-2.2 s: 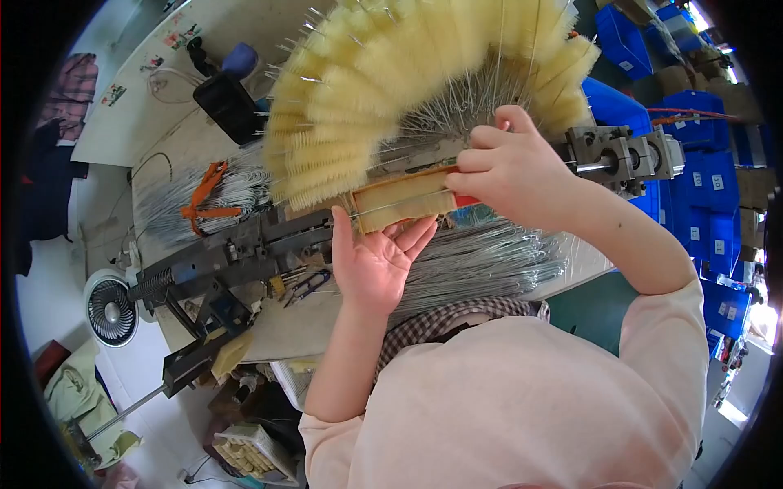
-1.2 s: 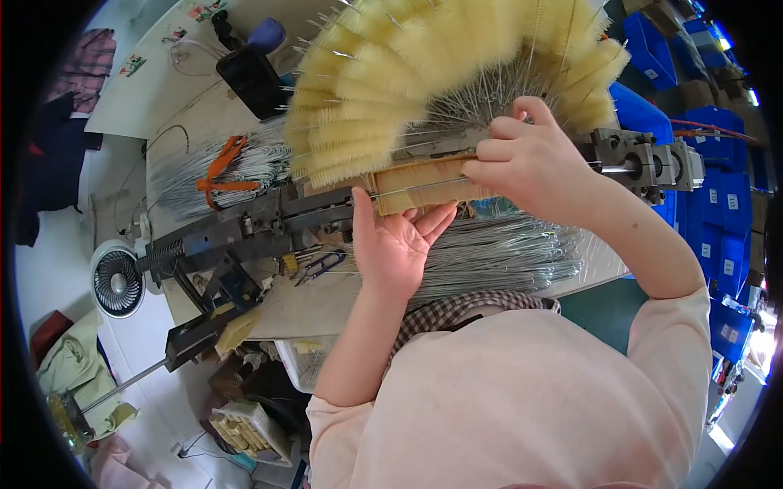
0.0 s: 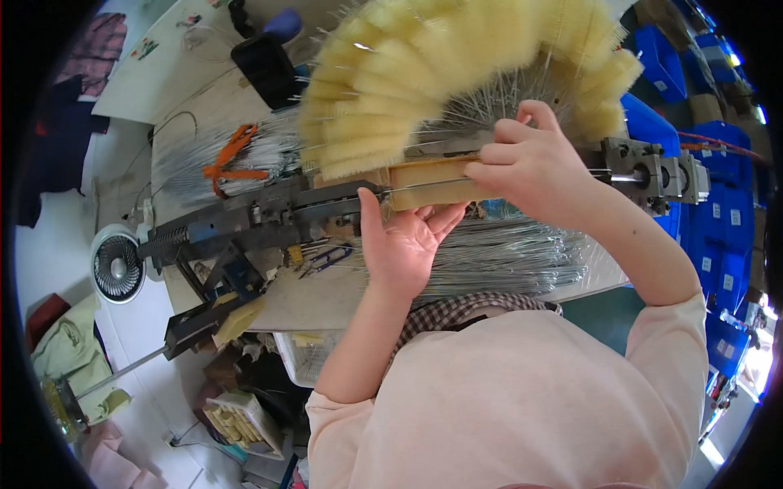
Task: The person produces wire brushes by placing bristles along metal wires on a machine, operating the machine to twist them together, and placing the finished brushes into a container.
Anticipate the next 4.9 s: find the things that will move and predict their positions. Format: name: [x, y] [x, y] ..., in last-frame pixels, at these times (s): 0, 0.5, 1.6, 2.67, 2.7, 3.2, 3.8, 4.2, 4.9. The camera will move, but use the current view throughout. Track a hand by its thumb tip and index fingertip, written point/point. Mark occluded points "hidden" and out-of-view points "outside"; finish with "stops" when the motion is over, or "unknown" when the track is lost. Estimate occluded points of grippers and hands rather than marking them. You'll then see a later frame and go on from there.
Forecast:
red tray with yellow rim: [448, 182] [448, 182] [451, 183] [462, 181] [462, 182] [459, 183] [463, 204] [458, 206] [464, 207]
flat metal comb: [458, 161] [448, 175] [449, 180] [506, 179] [503, 180] [501, 180] [513, 177] [556, 235] [561, 251]
yellow brush bristles: [438, 185] [440, 186] [443, 187] [480, 181] [479, 182] [464, 185] [472, 183] [485, 181] [485, 181]
left hand: [354, 191]/[434, 169] [353, 192]/[431, 168] [352, 189]/[425, 169] [350, 193]/[415, 170] [351, 193]/[415, 169] [359, 188]/[421, 171] [382, 185]/[421, 180] [450, 233]/[435, 215] [225, 348]/[235, 346]
right hand: [499, 184]/[487, 177] [483, 188]/[474, 176] [490, 187]/[478, 174] [534, 241]/[522, 184] [529, 245]/[517, 186] [525, 245]/[511, 192] [532, 227]/[541, 175] [562, 245]/[561, 225] [564, 261]/[564, 250]

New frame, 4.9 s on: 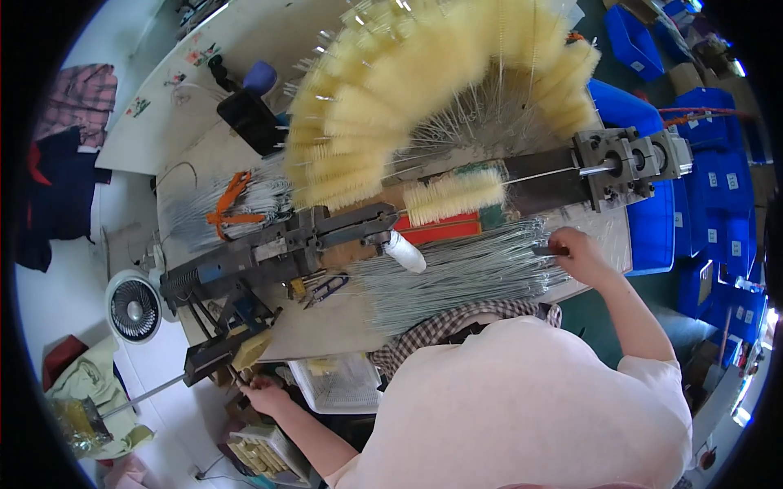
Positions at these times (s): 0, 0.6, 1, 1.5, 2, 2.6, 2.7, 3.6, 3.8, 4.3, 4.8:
red tray with yellow rim: [438, 227] [438, 227] [438, 227] [438, 227] [438, 227] [438, 227] [438, 227] [438, 227] [424, 227] [479, 246] [428, 165]
flat metal comb: [552, 251] [645, 249] [416, 248] [515, 125] [657, 97] [390, 249] [387, 247] [428, 279] [473, 237] [523, 214] [478, 160]
yellow brush bristles: [454, 196] [454, 196] [454, 196] [502, 47] hidden hidden hidden hidden hidden hidden hidden
yellow brush bristles: hidden hidden hidden hidden hidden hidden hidden hidden hidden [310, 302] [432, 195]
folded metal wire: [511, 181] [511, 181] [511, 181] [533, 97] hidden hidden hidden hidden hidden hidden hidden
folded metal wire: hidden hidden hidden [429, 240] [521, 193] [491, 190] [492, 190] [464, 195] stops
white wrapped clamp handle: [405, 252] [405, 252] [415, 245] [344, 275] [371, 270] [399, 264] [397, 264] [376, 254] [374, 260] stops
left hand: [242, 378]/[253, 376] [406, 293]/[409, 281] [412, 282]/[397, 247] [380, 298]/[332, 280] [477, 213]/[463, 210] [357, 282]/[346, 270] [386, 264]/[379, 247] [406, 258]/[384, 238] [304, 301]/[328, 299] [310, 315]/[324, 315] [441, 210]/[457, 222]
right hand: [556, 260]/[555, 249] [571, 244]/[545, 223] [431, 241]/[427, 240] [538, 121]/[538, 113] [632, 76]/[608, 45] [408, 227]/[397, 219] [405, 224]/[399, 217] [433, 259]/[397, 243] [477, 230]/[445, 212] [517, 223]/[509, 213] [484, 160]/[466, 140]

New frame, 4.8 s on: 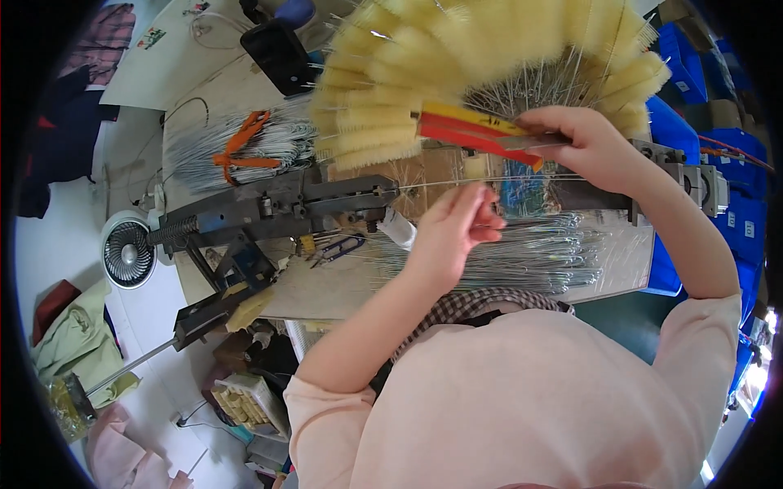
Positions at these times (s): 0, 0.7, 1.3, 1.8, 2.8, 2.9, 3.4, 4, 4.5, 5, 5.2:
red tray with yellow rim: [481, 136] [472, 179] [460, 174] [454, 173] [453, 176] [456, 178] [455, 178] [455, 180] [451, 177] [458, 176] [462, 193]
flat metal comb: [532, 142] [519, 146] [467, 153] [501, 179] [492, 175] [482, 176] [458, 177] [545, 168] [521, 175] [521, 177] [528, 175]
yellow brush bristles: [475, 169] [443, 192] [440, 182] [455, 179] [454, 181] [459, 182] [455, 183] [460, 182] [457, 180] [460, 179] [464, 176]
left hand: [482, 187]/[496, 203] [384, 171]/[457, 163] [368, 183]/[454, 161] [370, 178]/[451, 160] [370, 178]/[443, 160] [371, 181]/[444, 162] [373, 177]/[449, 161] [371, 182]/[440, 161] [374, 181]/[439, 159] [391, 172]/[446, 162] [400, 172]/[447, 169]
right hand: [540, 144]/[523, 117] [519, 165]/[508, 159] [511, 182]/[503, 176] [535, 189]/[526, 181] [538, 178]/[527, 173] [543, 180]/[521, 168] [510, 176]/[499, 166] [570, 190]/[570, 185] [549, 244]/[535, 190] [544, 243]/[535, 185] [549, 239]/[549, 179]

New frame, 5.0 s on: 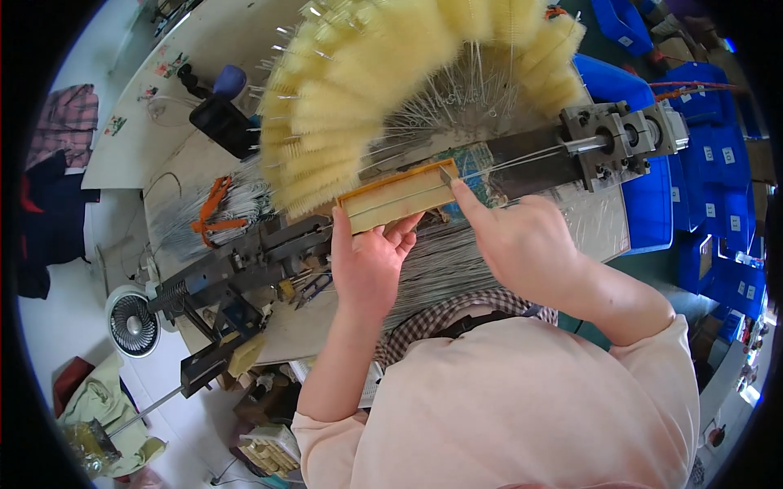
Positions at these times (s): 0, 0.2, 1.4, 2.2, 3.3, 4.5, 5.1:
red tray with yellow rim: [399, 197] [408, 211] [416, 226] stops
flat metal comb: [450, 182] [454, 178] [553, 222] [488, 256] [513, 158] [373, 239] [374, 243]
yellow brush bristles: [399, 199] [403, 195] [434, 184] [434, 184] [447, 118] hidden hidden
folded metal wire: [477, 174] [477, 174] [477, 174] [477, 174] [512, 132] hidden hidden
folded metal wire: hidden hidden hidden [333, 243] [445, 208] [474, 174] [468, 174]
white wrapped clamp handle: hidden hidden [389, 246] [389, 246] [369, 259] [383, 257] [354, 247]
left hand: [332, 209]/[385, 187] [340, 207]/[389, 193] [236, 384]/[247, 379] [376, 285]/[393, 277] [382, 293]/[375, 283] [334, 281]/[318, 269] [394, 249]/[366, 228]
right hand: [491, 237]/[463, 186] [494, 232]/[475, 176] [568, 226]/[563, 217] [490, 248]/[473, 227] [532, 137]/[529, 135] [394, 214]/[386, 210] [388, 216]/[372, 210]

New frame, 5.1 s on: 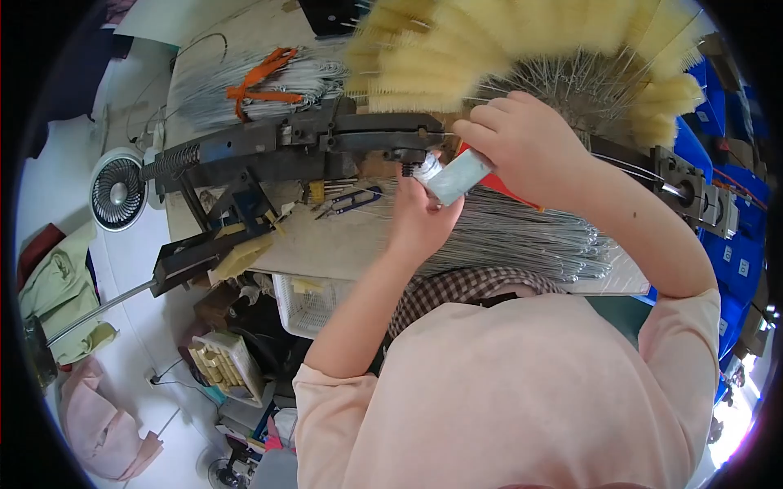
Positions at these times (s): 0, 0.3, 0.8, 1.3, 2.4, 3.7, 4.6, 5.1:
red tray with yellow rim: [499, 183] [499, 183] [507, 175] [547, 88] [516, 148] [504, 143] stops
flat metal comb: [459, 177] [463, 223] [532, 174] [619, 112] [584, 113] [508, 137] [548, 132] [523, 140]
yellow brush bristles: hidden hidden [272, 218] [626, 204] [522, 141] [534, 142] [543, 138] [547, 139]
folded metal wire: [599, 158] [566, 147] stops
white wrapped clamp handle: [428, 172] [439, 176] [449, 187] stops
left hand: [461, 193]/[438, 158] [469, 189]/[434, 148] [283, 222]/[303, 220] [606, 215]/[595, 234] [420, 131]/[500, 129] [420, 123]/[498, 124] stops
right hand: [487, 156]/[473, 141] [472, 213]/[451, 172] [550, 183]/[540, 161] [610, 137]/[598, 111] [607, 128]/[594, 107] [569, 158]/[554, 147] [578, 163]/[569, 153] [576, 155]/[571, 140]

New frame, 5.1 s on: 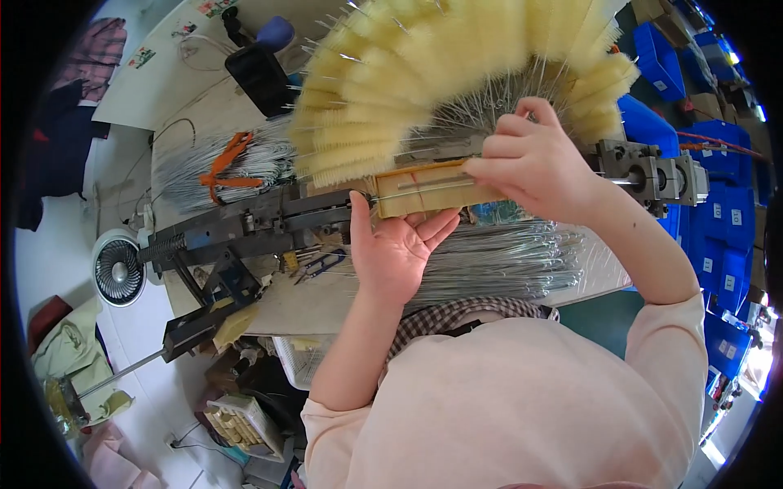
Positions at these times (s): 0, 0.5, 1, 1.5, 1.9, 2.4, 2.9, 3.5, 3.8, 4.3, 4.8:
red tray with yellow rim: [437, 188] [437, 186] [439, 186] [441, 185] [445, 187] [443, 189] [449, 214] stops
flat metal comb: [443, 185] [472, 203] [457, 182] [500, 175] [492, 184] [490, 178] [560, 237] [554, 248] [588, 235] [682, 279] [520, 201]
yellow brush bristles: [433, 191] [429, 189] [442, 188] [462, 183] [456, 188] [464, 189] [489, 189] [489, 189] [489, 189] [489, 189] [470, 189]
folded metal wire: [536, 178] [536, 178] [536, 178] [536, 178] [536, 178] [536, 178] [536, 178] [536, 178] [536, 178] [536, 178] [584, 178]
right hand: [498, 182]/[487, 171] [495, 203]/[473, 196] [510, 180]/[501, 176] [541, 239]/[525, 181] [521, 256]/[505, 200] [516, 252]/[505, 195] [556, 242]/[555, 218] [567, 254]/[566, 242] [571, 244]/[575, 239] [616, 251]/[598, 187] [507, 205]/[501, 182]

